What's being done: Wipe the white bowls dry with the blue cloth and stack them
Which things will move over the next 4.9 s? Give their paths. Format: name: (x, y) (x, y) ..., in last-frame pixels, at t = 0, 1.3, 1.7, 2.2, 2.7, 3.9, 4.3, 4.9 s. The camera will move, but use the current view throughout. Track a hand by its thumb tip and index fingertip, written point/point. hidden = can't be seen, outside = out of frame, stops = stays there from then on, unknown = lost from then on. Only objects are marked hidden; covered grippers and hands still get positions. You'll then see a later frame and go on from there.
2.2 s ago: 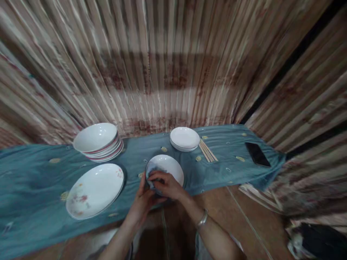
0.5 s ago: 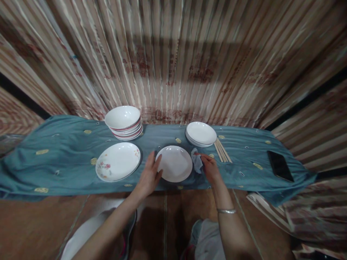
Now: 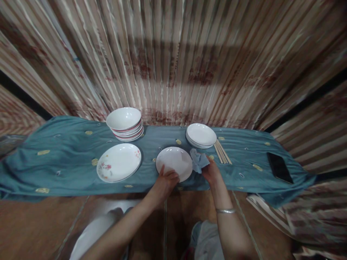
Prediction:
white shallow bowl: (174, 164) (174, 157) (170, 159) (171, 158) (172, 159) (164, 155) (164, 152) (165, 156)
light blue cloth: (199, 160) (167, 151) (180, 151) (187, 152) (180, 150) (177, 153) (166, 161) (175, 157)
left hand: (176, 183)/(183, 184) (164, 159)/(166, 158) (160, 156)/(159, 159) (159, 156)/(160, 157) (167, 161)/(167, 165) (152, 152)/(155, 152) (154, 152)/(158, 150) (154, 154)/(160, 151)
right hand: (202, 154)/(195, 155) (168, 156)/(165, 144) (184, 152)/(186, 142) (188, 152)/(185, 146) (184, 153)/(183, 140) (179, 158)/(182, 148) (166, 172)/(169, 157) (175, 166)/(177, 152)

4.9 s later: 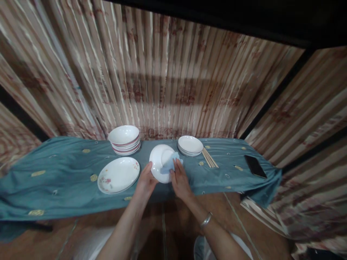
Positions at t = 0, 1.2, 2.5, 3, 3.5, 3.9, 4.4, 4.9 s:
white shallow bowl: (163, 163) (160, 161) (170, 167) (167, 168) (163, 167) (160, 166) (160, 166) (165, 161)
light blue cloth: (171, 163) (171, 158) (167, 158) (167, 157) (165, 157) (169, 158) (168, 167) (161, 167)
left hand: (154, 161)/(158, 159) (151, 161)/(152, 161) (159, 164)/(163, 166) (159, 166)/(162, 169) (152, 164)/(157, 165) (151, 163)/(154, 164) (152, 161)/(158, 161) (156, 161)/(157, 163)
right hand: (172, 171)/(172, 159) (175, 161)/(172, 154) (166, 167)/(166, 153) (167, 165)/(167, 152) (166, 164)/(165, 152) (170, 163)/(173, 153) (169, 176)/(171, 164) (162, 178)/(161, 164)

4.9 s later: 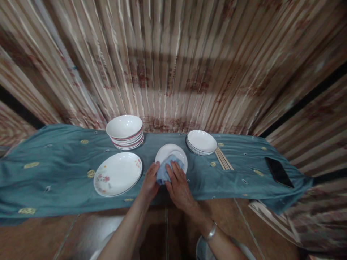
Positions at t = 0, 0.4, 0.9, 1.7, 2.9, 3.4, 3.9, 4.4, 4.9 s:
white shallow bowl: (171, 162) (171, 167) (174, 166) (175, 170) (164, 167) (173, 167) (172, 170) (173, 169) (181, 168)
light blue cloth: (167, 169) (175, 164) (167, 173) (185, 161) (168, 182) (166, 176) (165, 176) (181, 177) (178, 173)
left hand: (161, 162)/(162, 163) (164, 165)/(166, 162) (165, 169)/(166, 160) (169, 175)/(169, 163) (158, 164)/(156, 160) (159, 165)/(162, 163) (159, 163)/(165, 165) (169, 171)/(166, 164) (177, 175)/(175, 163)
right hand: (167, 181)/(166, 166) (176, 173)/(178, 159) (168, 187)/(163, 170) (189, 160)/(187, 152) (171, 193)/(169, 176) (168, 186)/(160, 170) (170, 189)/(162, 174) (184, 184)/(182, 169) (178, 183)/(177, 165)

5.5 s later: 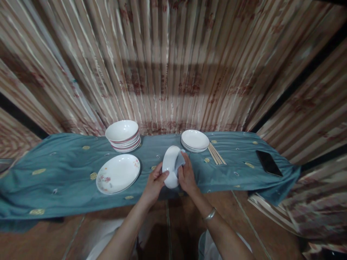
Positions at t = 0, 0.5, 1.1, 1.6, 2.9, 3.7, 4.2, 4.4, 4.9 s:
white shallow bowl: (173, 167) (169, 166) (171, 163) (173, 162) (176, 167) (168, 177) (160, 166) (157, 161) (166, 161)
light blue cloth: (179, 162) (175, 171) (168, 177) (168, 172) hidden (175, 165) (174, 163) (168, 169) (165, 177)
left hand: (171, 171)/(170, 161) (166, 168)/(164, 161) (168, 166)/(166, 157) (169, 167)/(168, 158) (174, 174)/(175, 166) (165, 172)/(166, 172) (156, 161)/(156, 160) (152, 158)/(154, 156) (163, 160)/(164, 159)
right hand: (181, 165)/(181, 153) (178, 175)/(179, 164) (170, 188)/(169, 172) (167, 181)/(167, 164) unknown

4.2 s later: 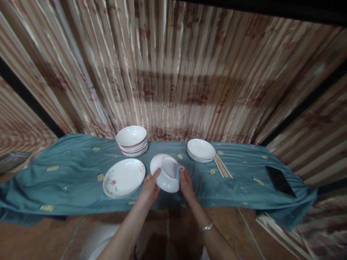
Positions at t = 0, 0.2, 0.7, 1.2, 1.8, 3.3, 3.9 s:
white shallow bowl: (165, 173) (163, 168) (172, 169) (177, 172) (175, 172) (174, 170) (177, 168)
light blue cloth: (179, 171) (173, 177) (170, 185) (182, 176) (182, 185) (181, 192) (175, 187)
left hand: (163, 168)/(163, 167) (159, 165)/(161, 163) (169, 167)/(170, 166) (179, 175)/(179, 172) (175, 170)/(174, 170) (172, 169)/(172, 166) (176, 171)/(176, 169)
right hand: (181, 169)/(179, 164) (173, 178)/(177, 166) (173, 188)/(171, 171) (182, 177)/(183, 162) (185, 183)/(180, 171) (186, 190)/(182, 174) (181, 188)/(176, 173)

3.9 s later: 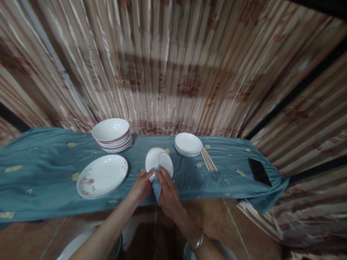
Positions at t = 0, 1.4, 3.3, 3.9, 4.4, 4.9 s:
white shallow bowl: (159, 165) (164, 176) (155, 163) (151, 165) (158, 171) (158, 173)
light blue cloth: (157, 186) (170, 169) (158, 175) (151, 181) (152, 176) (174, 165)
left hand: (158, 169)/(159, 166) (166, 190)/(165, 192) (156, 171)/(159, 169) (151, 179)/(155, 168) (158, 192)/(164, 184) (157, 190)/(162, 182)
right hand: (164, 185)/(158, 170) (170, 164)/(167, 151) (159, 173)/(162, 158) (150, 179)/(154, 161) (155, 172)/(149, 158) (168, 161)/(167, 154)

